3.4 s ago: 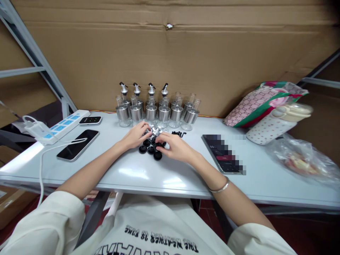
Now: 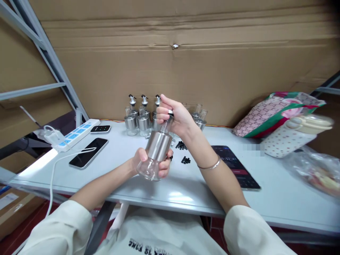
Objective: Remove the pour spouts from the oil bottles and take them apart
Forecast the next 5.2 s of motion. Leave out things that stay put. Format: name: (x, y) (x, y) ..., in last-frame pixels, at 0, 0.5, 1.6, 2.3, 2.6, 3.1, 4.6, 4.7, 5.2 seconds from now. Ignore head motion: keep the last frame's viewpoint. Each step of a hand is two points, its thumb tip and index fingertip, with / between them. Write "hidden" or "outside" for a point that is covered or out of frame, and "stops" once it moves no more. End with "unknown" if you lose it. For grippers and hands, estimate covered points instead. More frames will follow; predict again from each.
glass oil bottle with steel sleeve: (157, 149) (158, 148) (160, 123) (158, 117) (158, 115) (171, 118) stops
silver pour spout: (167, 113) (170, 111) hidden hidden hidden hidden (163, 140) (163, 142) (162, 151)
black spout lever cap: (171, 114) (171, 114) (177, 102) (171, 106) (173, 104) (182, 102) hidden hidden (165, 143)
left hand: (147, 160)/(166, 157) (154, 162)/(169, 153) (151, 125)/(152, 126) (137, 126)/(140, 126) (137, 126)/(140, 127) (137, 127)/(141, 127) (169, 156)/(168, 142) (169, 156)/(169, 145) (170, 159)/(167, 160)
right hand: (158, 85)/(170, 108) (164, 89)/(158, 108) (164, 105)/(168, 105) (163, 103)/(163, 103) (164, 100)/(163, 100) (174, 103)/(175, 102) (157, 136)/(162, 138) (158, 139)/(164, 140) (162, 149)/(161, 142)

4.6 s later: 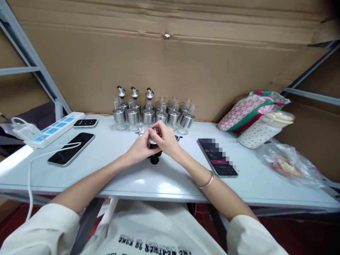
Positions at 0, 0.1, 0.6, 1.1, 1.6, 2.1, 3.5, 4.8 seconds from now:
silver pour spout: (154, 135) (154, 137) (153, 145) (156, 151) (157, 152) (156, 153) (153, 150) (153, 150)
black spout lever cap: hidden hidden (155, 138) (160, 136) (165, 134) (171, 133) (183, 143) (182, 140)
black round spout stopper: hidden hidden (152, 149) (155, 154) (156, 155) hidden hidden hidden
left hand: (159, 149)/(159, 136) (159, 150)/(160, 139) (160, 152)/(157, 153) (162, 158)/(162, 159) (162, 160)/(160, 160) (160, 158)/(158, 157) (159, 153)/(155, 150) (158, 153)/(154, 149)
right hand: (148, 129)/(152, 131) (148, 133)/(154, 134) (153, 142)/(152, 136) (155, 145)/(161, 143) (157, 146)/(163, 144) (174, 124)/(169, 136) (186, 140)/(182, 139) (182, 136)/(180, 136)

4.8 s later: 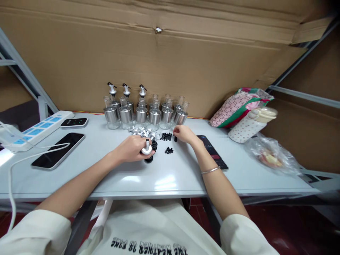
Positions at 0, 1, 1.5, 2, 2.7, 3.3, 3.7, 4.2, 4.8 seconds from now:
right hand: (176, 134)/(174, 134) (174, 135)/(172, 136) (167, 136)/(164, 135) (174, 132)/(170, 132) (179, 136)/(175, 137) (175, 137)/(174, 136) (168, 135)/(169, 133) (161, 134)/(161, 132) (163, 133)/(162, 134)

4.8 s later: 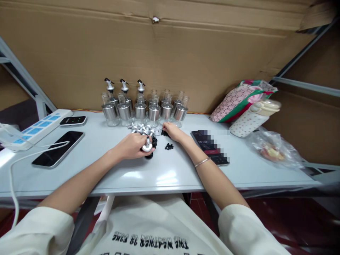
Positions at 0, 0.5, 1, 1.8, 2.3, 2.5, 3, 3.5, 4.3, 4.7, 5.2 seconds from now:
silver pour spout: (147, 146) (147, 146) (147, 146) (147, 146) (147, 146) (146, 143) (144, 139) (143, 136) (144, 134) (148, 132) (146, 127)
left hand: (153, 149)/(148, 145) (152, 148)/(148, 145) (153, 149)/(147, 146) (153, 149)/(147, 147) (154, 150)/(147, 146) (155, 149)/(143, 148) (146, 147)/(145, 146) (147, 144)/(144, 141) (150, 140)/(151, 123) (146, 133)/(144, 134) (143, 127)/(140, 131)
right hand: (163, 129)/(162, 130) (169, 127)/(169, 130) (171, 132)/(173, 131) (176, 137)/(178, 137) (176, 128)/(177, 130) (155, 126)/(161, 134) (146, 132)/(144, 133) (146, 131)/(147, 133) (148, 126)/(152, 137) (147, 122)/(157, 135) (148, 120)/(151, 133)

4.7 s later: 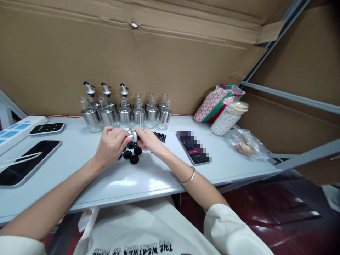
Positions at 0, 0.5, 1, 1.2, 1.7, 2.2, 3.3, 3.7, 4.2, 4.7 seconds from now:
silver pour spout: (132, 137) (129, 131) (127, 130) (126, 130) (126, 131) (125, 129) (109, 132) (111, 134) (114, 136) (114, 135)
black round spout stopper: hidden (133, 131) (131, 130) (130, 130) (131, 131) (131, 129) (145, 124) (147, 141) (143, 158) (143, 159)
left hand: (130, 138)/(129, 139) (126, 132)/(124, 136) (123, 128)/(122, 136) (123, 127)/(121, 137) (123, 126)/(121, 137) (121, 123)/(116, 137) (106, 130)/(104, 136) (109, 135)/(107, 137) (111, 137)/(110, 137) (114, 138)/(108, 138)
right hand: (131, 126)/(141, 140) (130, 125)/(135, 137) (130, 131)/(135, 136) (130, 133)/(135, 136) (132, 133)/(134, 134) (131, 133)/(133, 133) (149, 127)/(145, 123) (150, 144)/(148, 141) (146, 161)/(147, 155) (147, 156)/(142, 144)

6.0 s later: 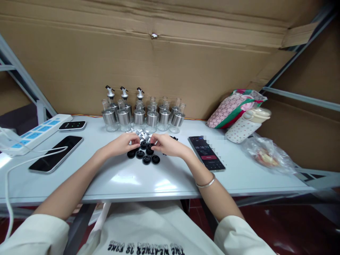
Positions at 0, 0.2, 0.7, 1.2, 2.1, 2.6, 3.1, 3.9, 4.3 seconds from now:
black round spout stopper: (150, 149) (151, 149) (157, 147) (156, 151) (153, 152) (153, 152) (153, 152) (153, 152) hidden
glass oil bottle with steel sleeve: (140, 108) (140, 108) (140, 108) (140, 108) (140, 108) (140, 108) (144, 109) (161, 113) (155, 128)
silver pour spout with black lever: (140, 94) (140, 94) (140, 94) (140, 94) (140, 94) (140, 94) (142, 91) (152, 76) (147, 78)
left hand: (140, 144)/(138, 147) (147, 150)/(147, 146) (149, 153)/(149, 151) (147, 153)/(148, 151) (137, 134)/(137, 134) unknown
right hand: (153, 148)/(152, 146) (152, 150)/(151, 147) (160, 148)/(158, 146) (161, 151)/(156, 150) (165, 131)/(162, 132) (152, 133)/(151, 127) (149, 133)/(150, 122) (142, 125)/(155, 103) (147, 148)/(145, 136)

